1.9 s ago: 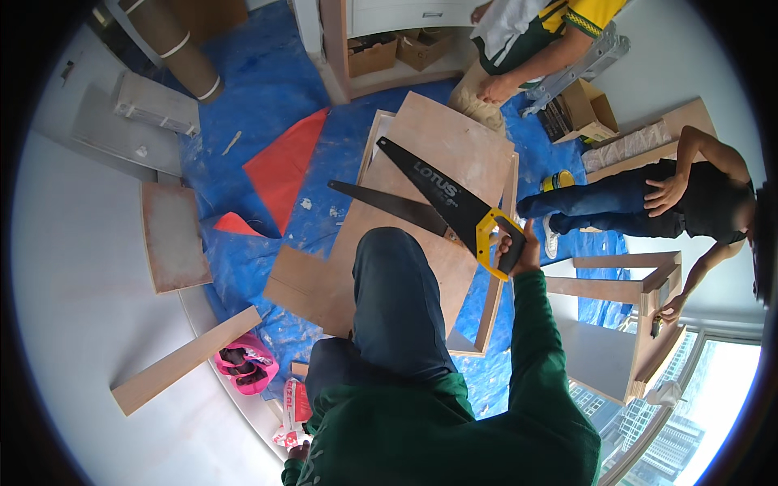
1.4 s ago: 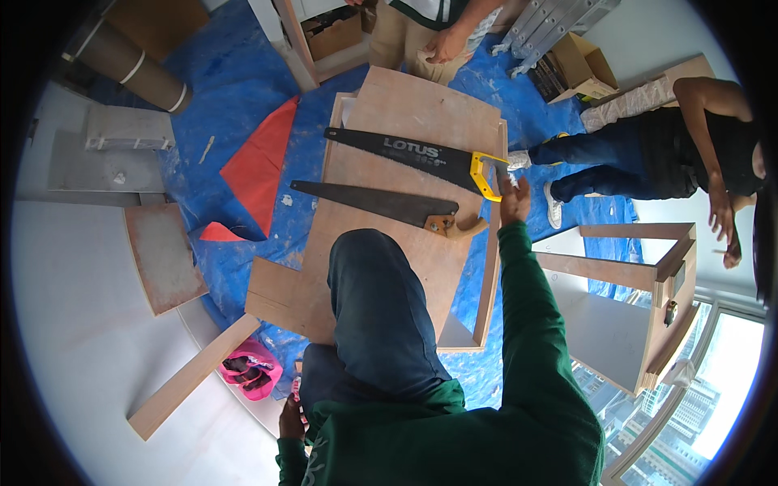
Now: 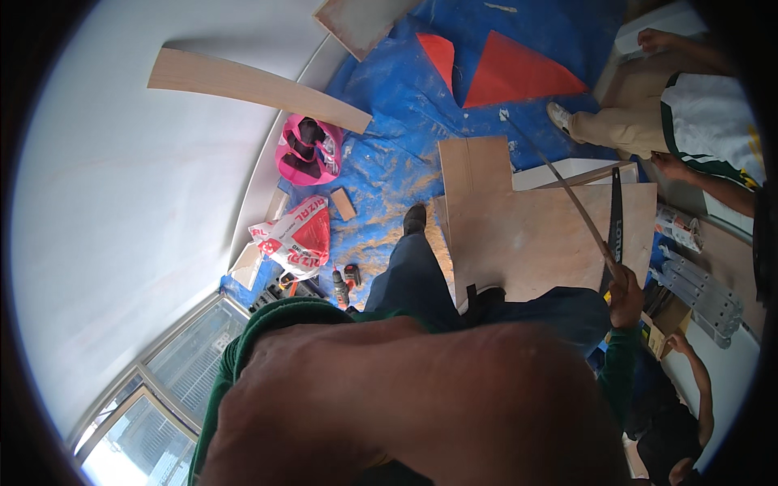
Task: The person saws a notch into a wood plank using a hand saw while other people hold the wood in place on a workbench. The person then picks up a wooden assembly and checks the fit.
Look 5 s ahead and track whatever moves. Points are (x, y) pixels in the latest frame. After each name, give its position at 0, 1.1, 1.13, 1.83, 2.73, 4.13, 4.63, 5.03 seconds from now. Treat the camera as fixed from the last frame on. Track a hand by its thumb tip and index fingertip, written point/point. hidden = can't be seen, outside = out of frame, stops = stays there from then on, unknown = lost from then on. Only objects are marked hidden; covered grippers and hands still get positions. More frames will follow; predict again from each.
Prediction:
hand saw with wooden handle: (583, 216) (478, 209) (478, 207) (485, 217) (479, 237) (483, 261) (488, 261) (481, 227)
left hand: outside (450, 151)/(428, 120) (441, 159)/(422, 124) (440, 188)/(441, 148) (446, 207)/(442, 147) stops
right hand: (616, 282)/(622, 265) (503, 289)/(511, 271) (503, 287)/(511, 269) (507, 279)/(517, 265) (492, 277)/(507, 262) (499, 307)/(506, 306) (503, 320)/(509, 317) (489, 259)/(497, 270)

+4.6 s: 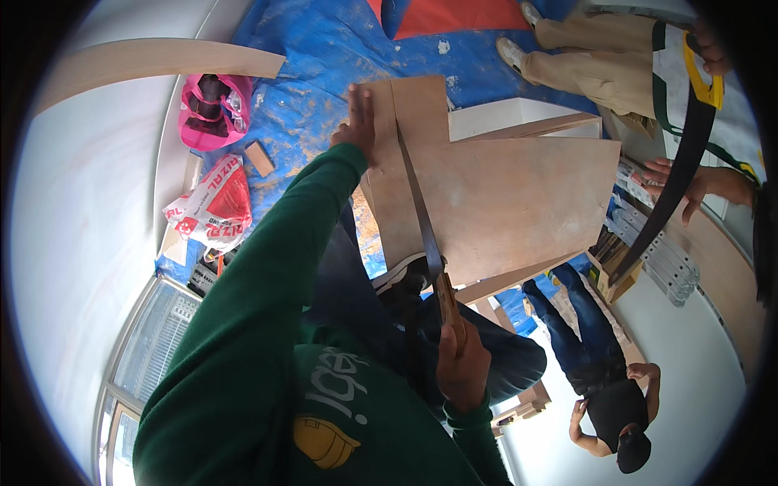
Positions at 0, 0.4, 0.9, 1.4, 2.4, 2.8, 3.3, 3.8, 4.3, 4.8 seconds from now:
hand saw with wooden handle: (427, 233) (420, 188) (420, 142) (425, 125) (419, 197) (426, 230) (416, 162) (417, 161) (420, 128) (415, 166)
left hand: (374, 164)/(365, 93) (376, 165)/(372, 93) (382, 166)/(380, 93) (387, 153)/(387, 83) (379, 166)/(373, 93) (374, 166)/(364, 93) (336, 154)/(324, 123) (355, 181)/(334, 152) (392, 156)/(366, 150) (389, 144)/(373, 145)
right hand: (443, 320)/(450, 312) (427, 244)/(437, 252) (421, 198)/(432, 209) (423, 164)/(434, 175) (429, 261)/(442, 260) (438, 319)/(448, 310) (423, 223)/(440, 199) (421, 217)/(440, 189) (423, 144)/(431, 153) (422, 219)/(441, 198)

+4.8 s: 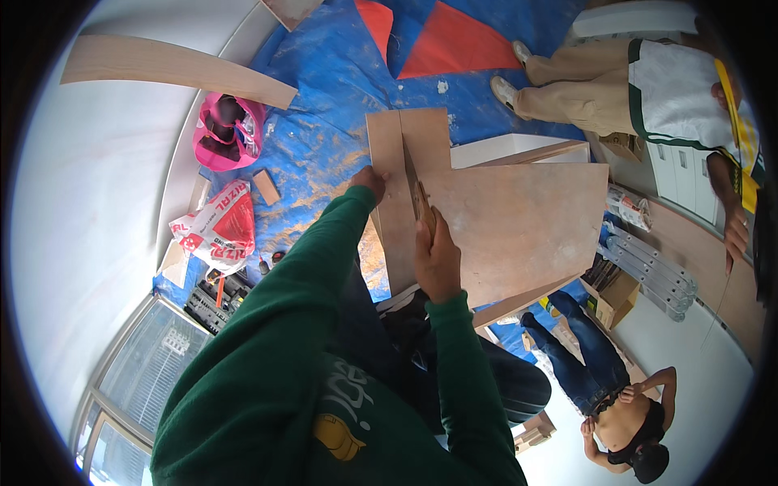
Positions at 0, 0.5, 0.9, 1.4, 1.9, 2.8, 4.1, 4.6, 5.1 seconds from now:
hand saw with wooden handle: (415, 185) (414, 181) (428, 259) (429, 260) (417, 230) (424, 166) (420, 162) (420, 159) (412, 182)
right hand: (422, 232)/(438, 214) (421, 224)/(429, 217) (431, 325)/(444, 318) (439, 336)/(447, 326) (423, 280)/(433, 277) (424, 200)/(433, 208) (415, 192)/(425, 202) (418, 181)/(427, 192) (416, 224)/(425, 226)

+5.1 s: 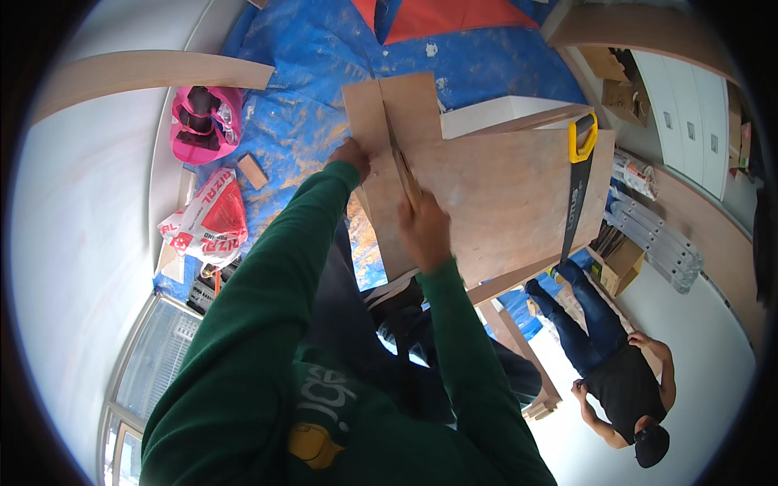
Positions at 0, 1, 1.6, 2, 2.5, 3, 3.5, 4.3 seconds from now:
hand saw with wooden handle: (399, 160) (415, 241) (415, 241) (402, 211) (401, 165) (401, 149) (410, 173) (400, 190)
right hand: (405, 207)/(416, 207) (426, 325)/(440, 309) (422, 308)/(436, 295) (408, 264)/(421, 259) (403, 200)/(415, 200) (406, 188)/(416, 191) (409, 218)/(420, 215) (408, 238)/(421, 234)

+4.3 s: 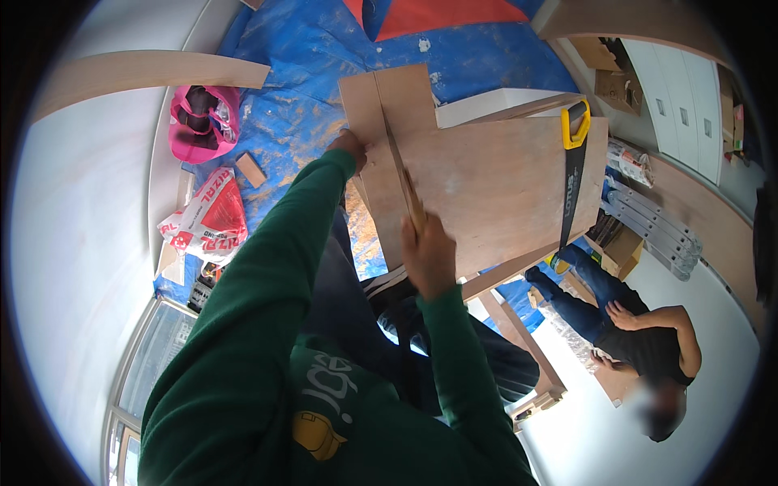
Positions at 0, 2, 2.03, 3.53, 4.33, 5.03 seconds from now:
hand saw with wooden handle: (402, 177) (429, 251) (425, 230) (413, 150) (426, 263) (400, 173)
left hand: (370, 156)/(355, 143) (362, 156)/(344, 142) (362, 156)/(344, 141) (372, 155)/(355, 142) (357, 150)/(338, 140) (343, 157)/(333, 135)
right hand: (411, 223)/(424, 221) (443, 315)/(455, 311) (435, 285)/(448, 284) (413, 187)/(424, 190) (432, 328)/(445, 312) (399, 232)/(411, 223)

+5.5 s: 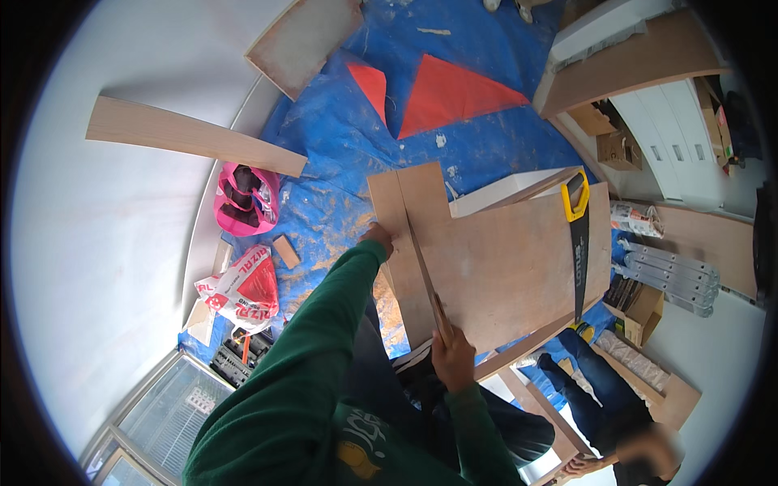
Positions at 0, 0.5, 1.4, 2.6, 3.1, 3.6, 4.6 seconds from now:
hand saw with wooden handle: (429, 287) (424, 289) (522, 434) (522, 414) (531, 404) (539, 394) (520, 285)
notched plywood panel: (496, 262) (496, 262) (520, 300) (486, 346) (493, 343) (479, 377) (485, 279)
left hand: (388, 254)/(370, 229) (392, 245)/(376, 234) (405, 302)/(397, 309) (433, 353)/(430, 347) (439, 333)/(426, 327) (428, 339)/(420, 339) (367, 253)/(354, 251)
right hand: (435, 334)/(447, 325) (435, 351)/(444, 342) outside (522, 473)/(521, 469) (526, 462)/(523, 466) (526, 443)/(538, 432) (478, 345)/(515, 346)

